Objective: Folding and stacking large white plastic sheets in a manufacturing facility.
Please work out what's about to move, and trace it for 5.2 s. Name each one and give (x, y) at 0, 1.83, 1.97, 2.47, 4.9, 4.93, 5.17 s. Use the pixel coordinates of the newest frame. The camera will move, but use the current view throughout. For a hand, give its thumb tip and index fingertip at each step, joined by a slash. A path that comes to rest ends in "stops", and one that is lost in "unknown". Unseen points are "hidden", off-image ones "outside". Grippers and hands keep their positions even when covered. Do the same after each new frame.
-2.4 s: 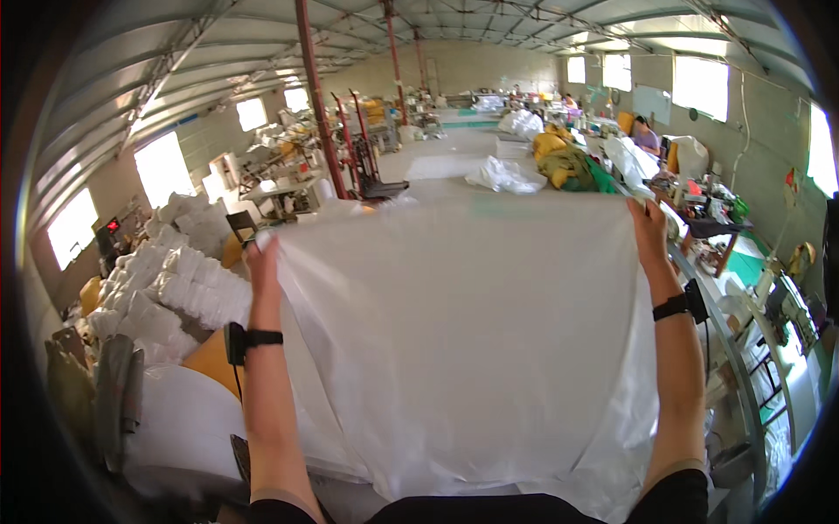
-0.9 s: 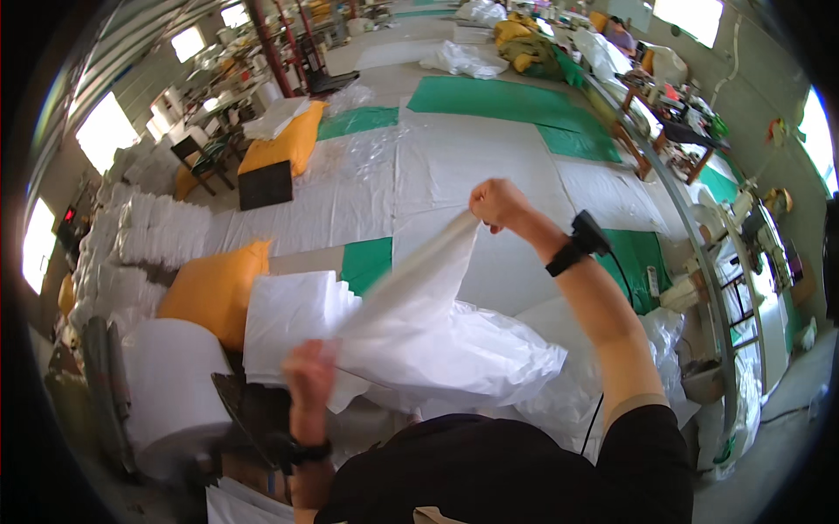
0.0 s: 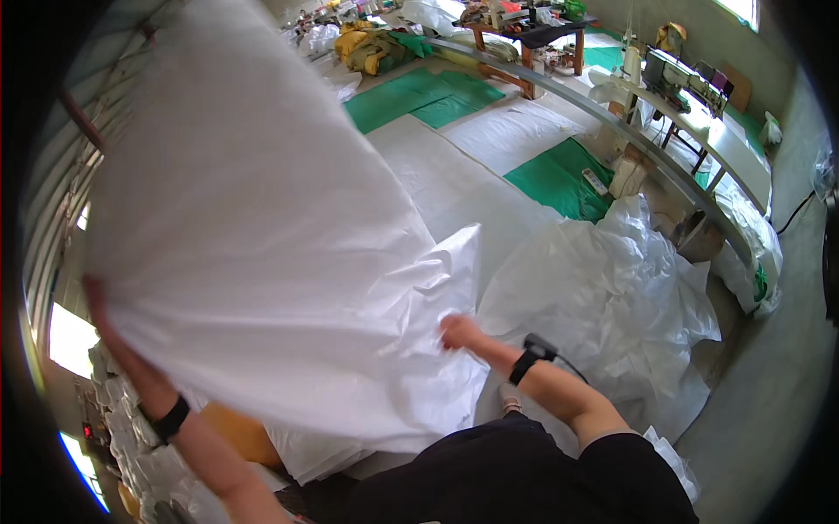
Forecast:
large white plastic sheet: (282, 262) (413, 407) (429, 391) (460, 346) (372, 372) (373, 371) (364, 360)
left hand: (93, 303)/(92, 278) (405, 370)/(416, 356) (426, 357)/(435, 352) (440, 421)/(423, 422) (159, 405)/(156, 392) (166, 400)/(161, 386) (196, 435)/(215, 440)
right hand: (438, 333)/(435, 333) (477, 430)/(470, 429) (536, 385)/(527, 384) (470, 250)/(467, 245) (570, 304)/(562, 303) (562, 309)/(558, 310) (582, 214)/(571, 194)

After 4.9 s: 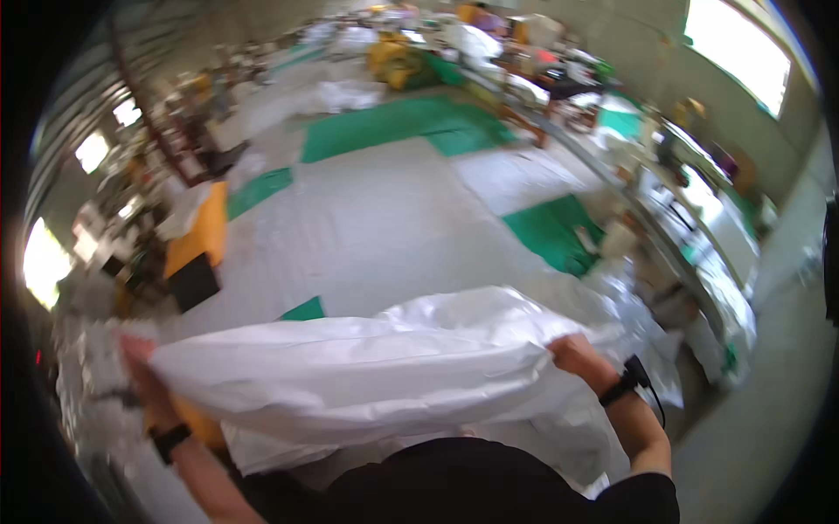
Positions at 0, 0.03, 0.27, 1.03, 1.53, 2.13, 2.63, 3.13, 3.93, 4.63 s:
large white plastic sheet: (367, 373) (367, 373) (366, 360) (431, 377) (382, 366) (260, 236) (342, 358) (314, 347) (314, 350) (352, 382)
left hand: (131, 352)/(131, 338) (140, 350)/(138, 335) (162, 393)/(180, 404) (356, 429)/(333, 406) (232, 360)/(230, 359) (226, 425)/(227, 417) (257, 486)/(254, 481) (170, 368)/(164, 365) (275, 296)/(294, 297) (318, 360)/(320, 325)
right hand: (559, 348)/(552, 345) (551, 351)/(546, 351) (590, 268)/(586, 248) (601, 245)/(587, 245) (525, 224)/(521, 219) (479, 264)/(470, 266) (541, 273)/(533, 277) (444, 153)/(446, 151) (338, 357)/(339, 344) (345, 338)/(316, 289)

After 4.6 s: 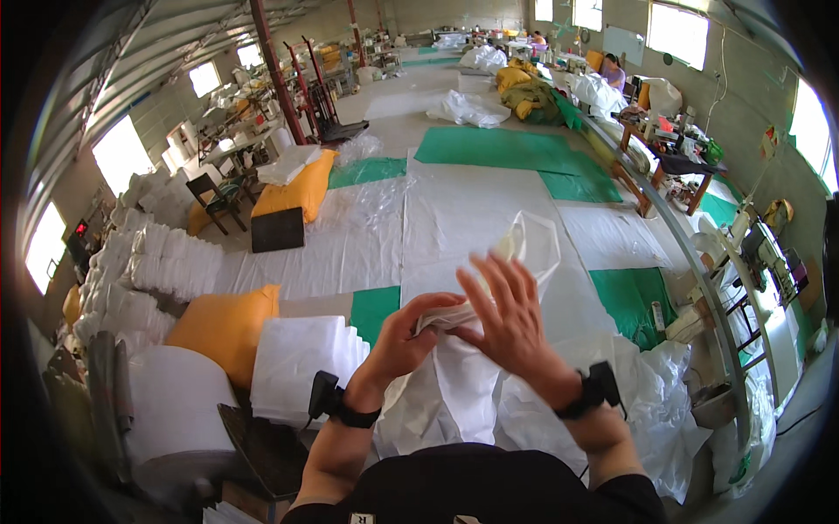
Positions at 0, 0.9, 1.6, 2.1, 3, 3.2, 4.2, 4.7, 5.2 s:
large white plastic sheet: (459, 360) (503, 371) (505, 385) (469, 406) (567, 333) (576, 334) (553, 354) (565, 375) (568, 406)
left hand: (429, 332)/(448, 301) (460, 313)/(456, 303) (480, 343)/(479, 338) (515, 363)/(515, 353) (478, 398)/(445, 369) (479, 392)/(456, 378) (374, 433)/(381, 429) (370, 446)/(379, 443) (492, 402)/(511, 392)
right hand: (465, 320)/(470, 266) (467, 307)/(471, 289) (495, 318)/(494, 322) (528, 358)/(536, 344) (686, 287)/(694, 269) (693, 289)/(698, 270) (696, 325)/(700, 313) (671, 339)/(675, 320) (656, 358)/(666, 340)

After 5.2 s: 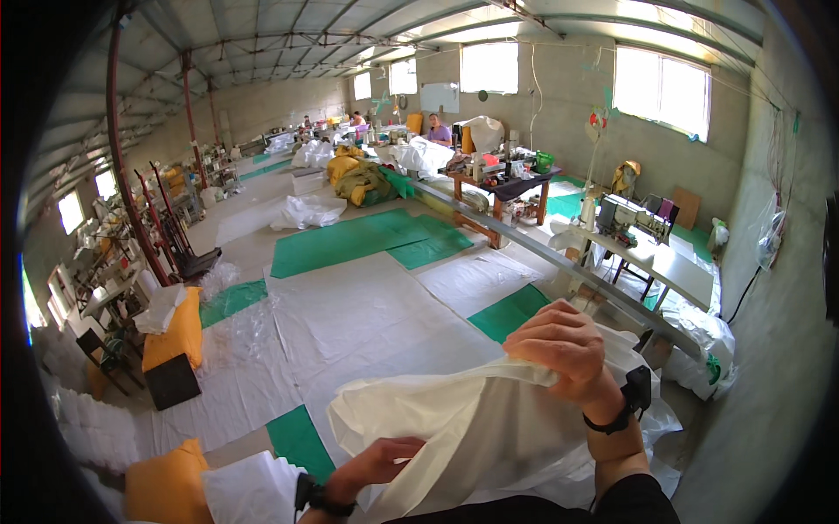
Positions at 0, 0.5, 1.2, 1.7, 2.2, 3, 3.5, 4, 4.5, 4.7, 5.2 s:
large white plastic sheet: (472, 432) (536, 437) (517, 460) (555, 453) (612, 439) (397, 333) (536, 478) (615, 504) outside hidden hidden
left hand: (428, 463)/(438, 449) (423, 504)/(431, 498) (377, 494)/(369, 479) (407, 503)/(409, 491) (431, 458)/(423, 450) (215, 384)/(203, 363) outside (381, 491)/(377, 490) (510, 406)/(510, 397) (640, 362)/(644, 347) outside
right hand: (522, 365)/(520, 350) (669, 345)/(681, 338) (684, 403)/(669, 388) (735, 332)/(733, 349) (772, 371)/(765, 342) (671, 293)/(667, 280) (646, 370)/(650, 358) unknown

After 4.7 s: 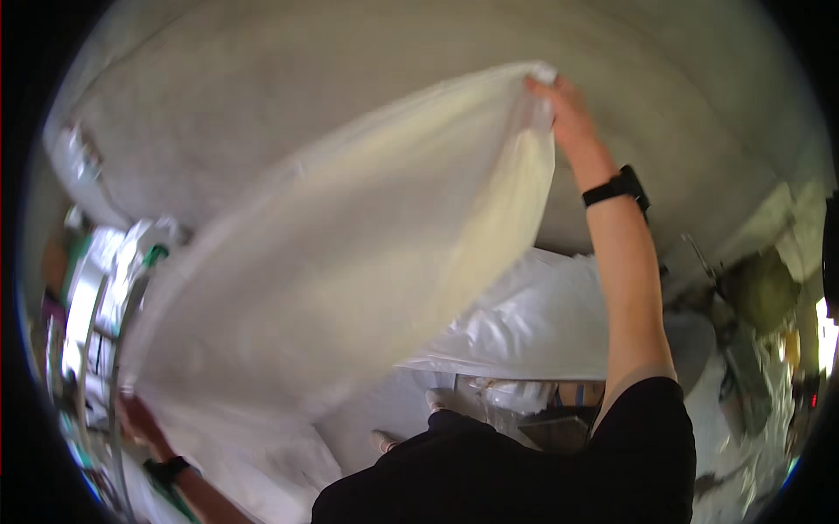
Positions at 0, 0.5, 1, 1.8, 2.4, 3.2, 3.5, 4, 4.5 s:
large white plastic sheet: (347, 269) (528, 272) (470, 304) (415, 296) (311, 264) stops
left hand: (133, 395)/(121, 393) (275, 313)/(275, 304) (376, 371)/(363, 351) (318, 322)/(318, 329) (328, 402)/(331, 401) (436, 480)/(437, 479) (432, 496)/(433, 493) (428, 464)/(431, 463) (383, 470)/(384, 468)
right hand: (531, 77)/(529, 74) (713, 291)/(714, 284) (611, 337)/(624, 321) (508, 371)/(497, 351) (434, 351)/(424, 341) (313, 435)/(302, 436) (305, 454)/(298, 455) (280, 430)/(276, 431) (273, 390)/(273, 390)

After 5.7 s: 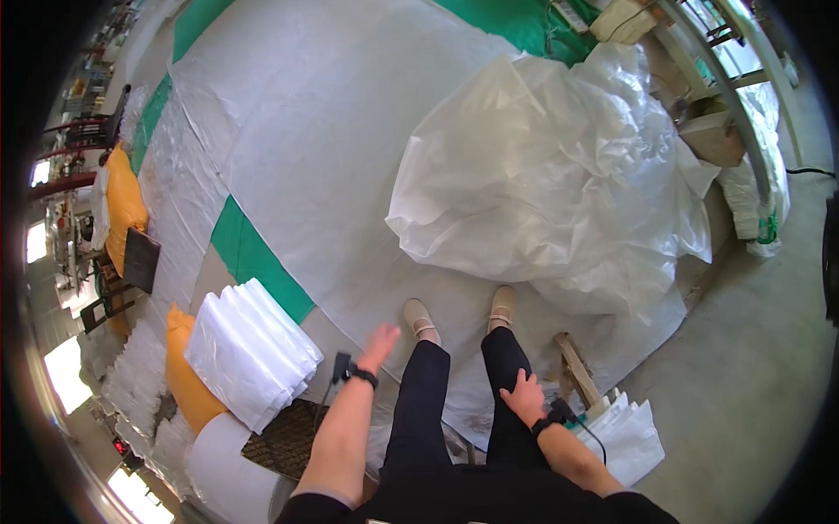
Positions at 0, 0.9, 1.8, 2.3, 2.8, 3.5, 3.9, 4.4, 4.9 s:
large white plastic sheet: (544, 183) (542, 192) hidden (245, 508) (253, 237) (572, 176) (415, 176) (455, 110) (459, 131)
left hand: (390, 332)/(383, 328) (375, 301)/(373, 296) unknown
right hand: (498, 394)/(517, 371) (509, 383)/(521, 374) (180, 68)/(253, 47) (170, 319)/(171, 306) unknown

